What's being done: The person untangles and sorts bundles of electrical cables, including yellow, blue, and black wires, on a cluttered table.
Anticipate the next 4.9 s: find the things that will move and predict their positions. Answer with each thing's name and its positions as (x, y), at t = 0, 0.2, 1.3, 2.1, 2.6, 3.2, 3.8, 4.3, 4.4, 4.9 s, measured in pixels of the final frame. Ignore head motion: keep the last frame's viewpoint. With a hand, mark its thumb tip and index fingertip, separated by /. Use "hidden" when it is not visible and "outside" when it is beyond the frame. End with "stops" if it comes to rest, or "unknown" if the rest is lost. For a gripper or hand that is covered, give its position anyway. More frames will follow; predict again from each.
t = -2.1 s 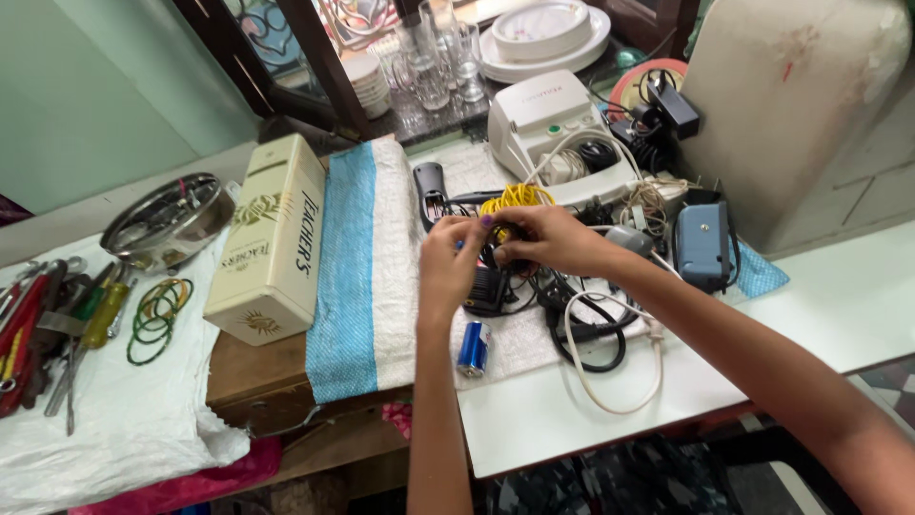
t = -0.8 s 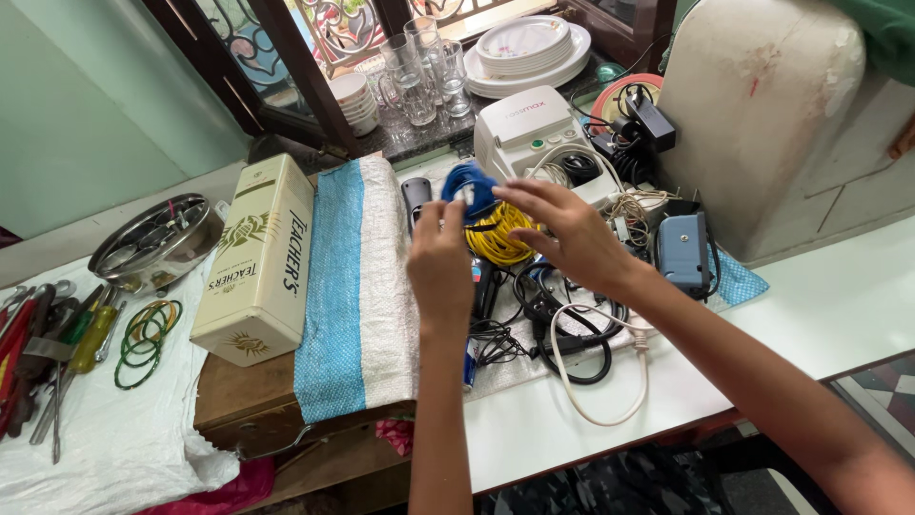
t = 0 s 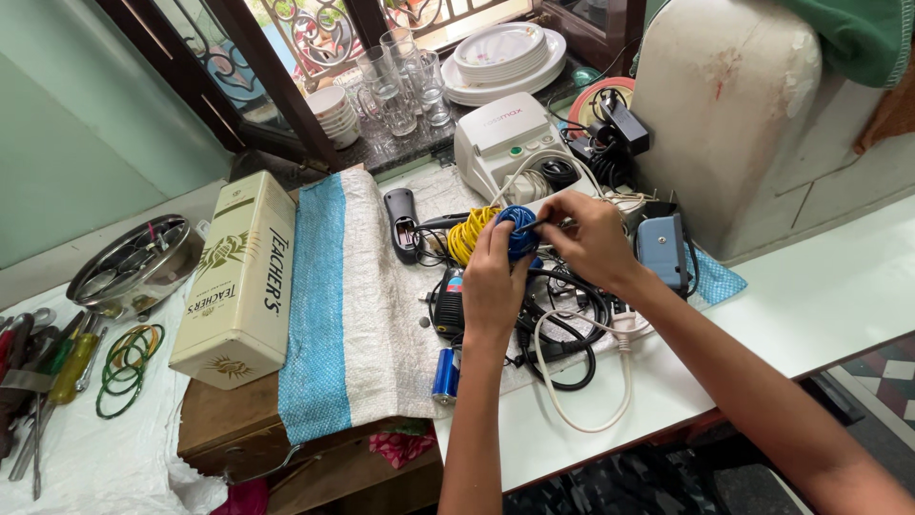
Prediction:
coiled blue wire: (516, 232) (518, 235) (494, 234) (522, 247) (524, 233) (504, 258) (518, 268) (505, 263) (505, 263) (512, 257)
left hand: (528, 254)/(507, 224) (524, 255)/(503, 231) (491, 250)/(456, 228) (443, 238)/(441, 235) (478, 251)/(505, 246) (494, 257)/(491, 235) (515, 273)/(485, 232) (498, 260)/(476, 246) (494, 257)/(471, 246) (501, 261)/(485, 242)
right hand: (544, 224)/(546, 215) (560, 198)/(563, 195) (532, 232)/(507, 229) (546, 255)/(526, 238) (549, 238)/(530, 232) (549, 222)/(523, 231) (547, 233)/(535, 221) (617, 165)/(617, 155) (603, 169)/(605, 164) (534, 231)/(531, 245)

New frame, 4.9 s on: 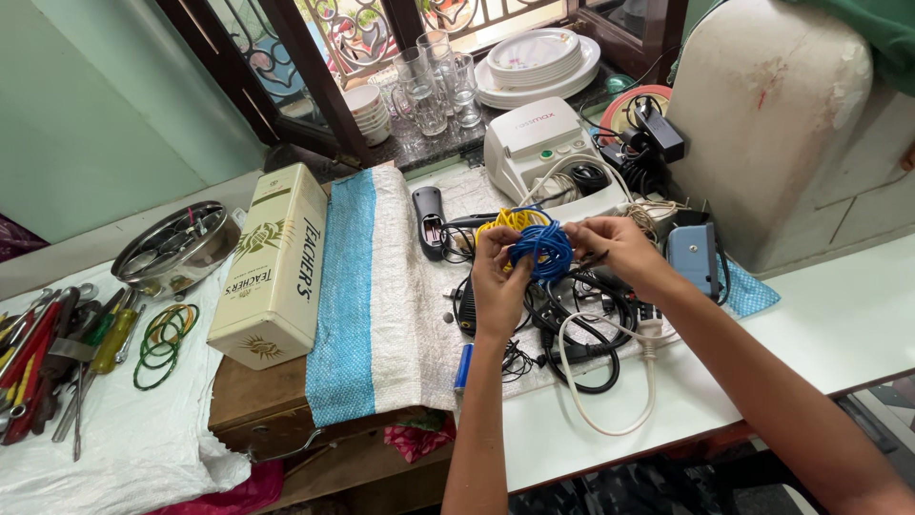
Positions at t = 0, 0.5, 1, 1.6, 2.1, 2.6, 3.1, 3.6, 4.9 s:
coiled blue wire: (543, 252) (546, 256) (532, 252) (525, 253) (540, 264) (536, 263) (540, 273) (531, 267) (584, 239)
left hand: (532, 256)/(518, 235) (537, 251)/(533, 224) (519, 246)/(516, 227) (512, 243)/(512, 224) (533, 255)/(533, 232) (522, 259)/(527, 228) (554, 253)/(541, 243) (514, 243)/(520, 238) (548, 253)/(547, 244)
right hand: (567, 228)/(562, 242) (573, 236)/(564, 235) (614, 190)/(608, 206) (629, 238)/(633, 250) (578, 257)/(573, 249) (597, 243)/(585, 244) (571, 258)/(574, 250) (611, 211)/(603, 203) (592, 233)/(568, 217)

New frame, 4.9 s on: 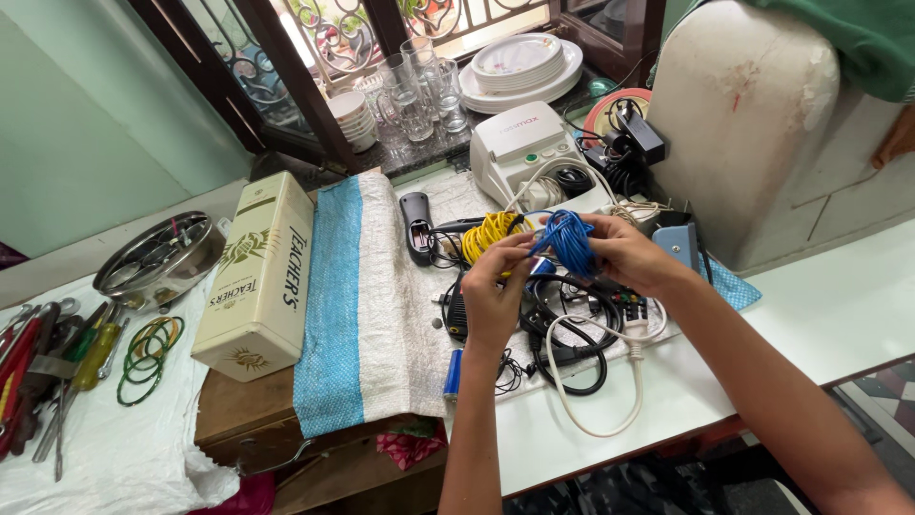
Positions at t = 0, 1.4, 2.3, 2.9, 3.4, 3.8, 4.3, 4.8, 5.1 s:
coiled blue wire: (568, 242) (550, 252) (582, 240) (583, 200) (564, 204) (560, 221) (535, 231) (470, 244) (522, 256)
left hand: (533, 256)/(531, 248) (521, 254)/(523, 231) (548, 267)/(549, 252) (564, 280)/(560, 267) (542, 267)/(541, 262) (555, 272)/(544, 278) (541, 255)/(492, 215) (456, 242)/(452, 224) (525, 263)/(510, 223)
right hand: (576, 236)/(553, 221) (568, 255)/(546, 218) (585, 225)/(592, 207) (576, 201)/(572, 219) (563, 215)/(554, 212) (574, 220)/(574, 216) (548, 227)/(553, 219) (548, 273)/(541, 264) (585, 229)/(607, 218)

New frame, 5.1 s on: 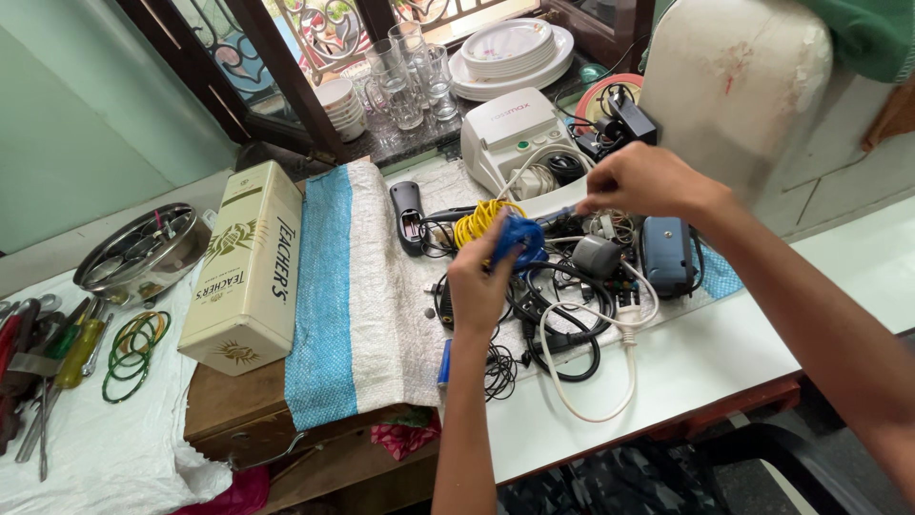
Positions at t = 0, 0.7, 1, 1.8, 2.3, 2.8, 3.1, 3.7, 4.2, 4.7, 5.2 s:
coiled blue wire: (516, 242) (507, 234) (509, 241) (515, 229) (431, 236) (447, 254) (455, 263) (445, 263) (435, 264) stops
tangled thin black cable: hidden (562, 223) (562, 223) (562, 223) (562, 223) (562, 223) (562, 223) (576, 222) (577, 204) (578, 180) (619, 123)
left hand: (520, 248)/(504, 208) (487, 230)/(471, 215) (486, 242)/(484, 213) (516, 253)/(506, 204) (412, 247)/(408, 227) (422, 248)/(413, 243) (430, 245)/(421, 255) (456, 251)/(438, 241) (531, 233)/(524, 215) (584, 215)/(548, 184) (584, 226)/(563, 204)
right hand: (580, 214)/(601, 203) (503, 284)/(506, 300) (537, 260)/(532, 269) (526, 259)/(505, 190) (445, 253)/(433, 217) (429, 291)/(420, 248) (469, 244)/(457, 238) (565, 223)/(577, 208) (569, 191)/(570, 180) (577, 163)/(577, 154) (622, 88)/(625, 78)

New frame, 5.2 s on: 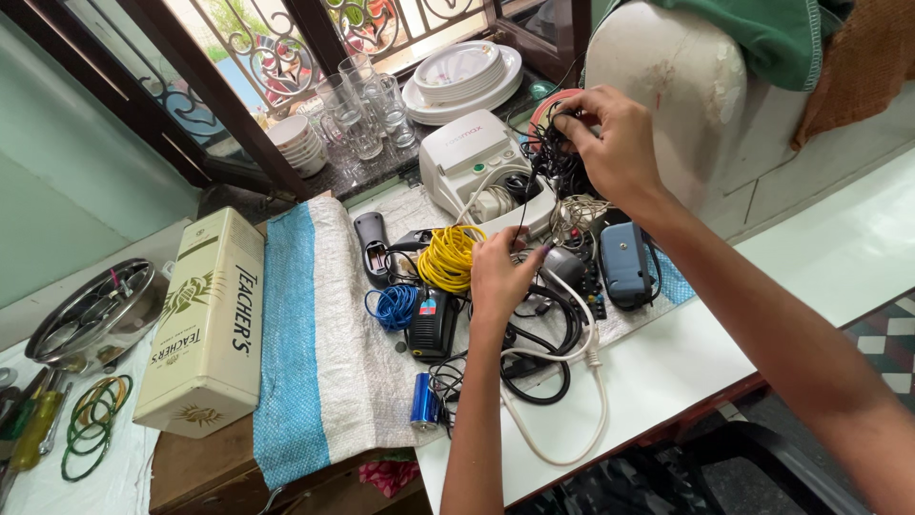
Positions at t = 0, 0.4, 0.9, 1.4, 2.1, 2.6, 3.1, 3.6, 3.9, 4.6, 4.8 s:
tangled thin black cable: (559, 154) (538, 147) (513, 194) (502, 179) (520, 82) (523, 87) (503, 206) (561, 148) (571, 131) (571, 148) (575, 146)
left hand: (544, 251)/(522, 231) (514, 204)/(529, 203) (485, 140)/(510, 147) (509, 180)/(476, 138) (467, 264)/(477, 237) (506, 244)/(495, 245) (484, 220)/(473, 202) (494, 239)/(499, 223) (489, 234)/(498, 227) (504, 246)/(491, 226) (491, 247)/(511, 231)
right hand: (558, 120)/(561, 111) (542, 108)/(539, 103) (524, 214)/(491, 157) (494, 184)/(486, 185) (516, 27)/(508, 42) (509, 3)/(496, 27) (493, 229)/(497, 195) (555, 103)/(556, 110) (580, 74)/(579, 87) (573, 107)/(572, 121) (568, 103)/(569, 116)

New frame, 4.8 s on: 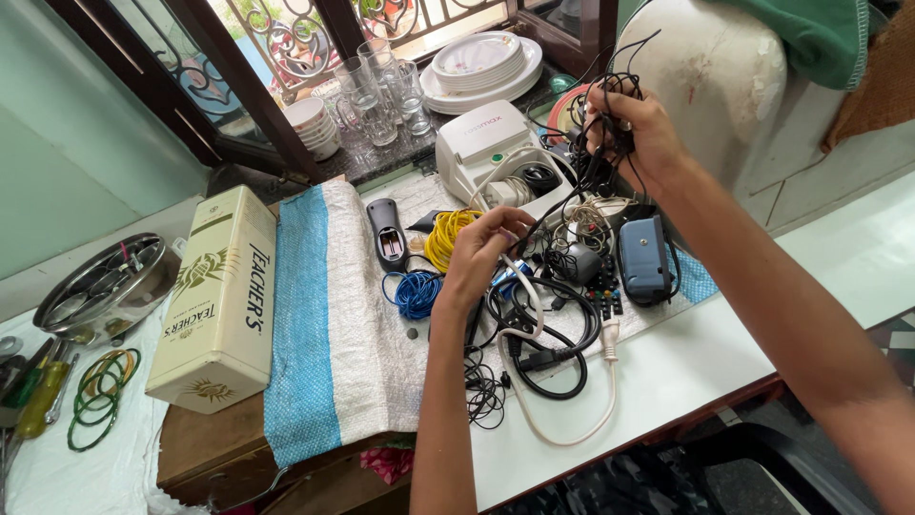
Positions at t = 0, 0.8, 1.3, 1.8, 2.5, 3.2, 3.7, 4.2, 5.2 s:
tangled thin black cable: (603, 136) (602, 159) (611, 158) (661, 141) (602, 125) (507, 179) (498, 222) (515, 223) (510, 222)
left hand: (509, 237)/(530, 221) (502, 210)/(500, 196) (543, 226)/(537, 233) (500, 212)/(509, 222) (484, 253)/(482, 247) (418, 193)/(423, 193) (473, 198)/(464, 185) (464, 229)/(460, 239) (478, 239)/(477, 252)
right hand: (598, 93)/(597, 106) (593, 126)/(589, 144) (603, 117)/(613, 145) (632, 120)/(633, 125) (583, 67)/(590, 99) (503, 146)/(497, 137) (483, 217)/(455, 184) (554, 138)/(549, 143) (551, 138)/(543, 147)

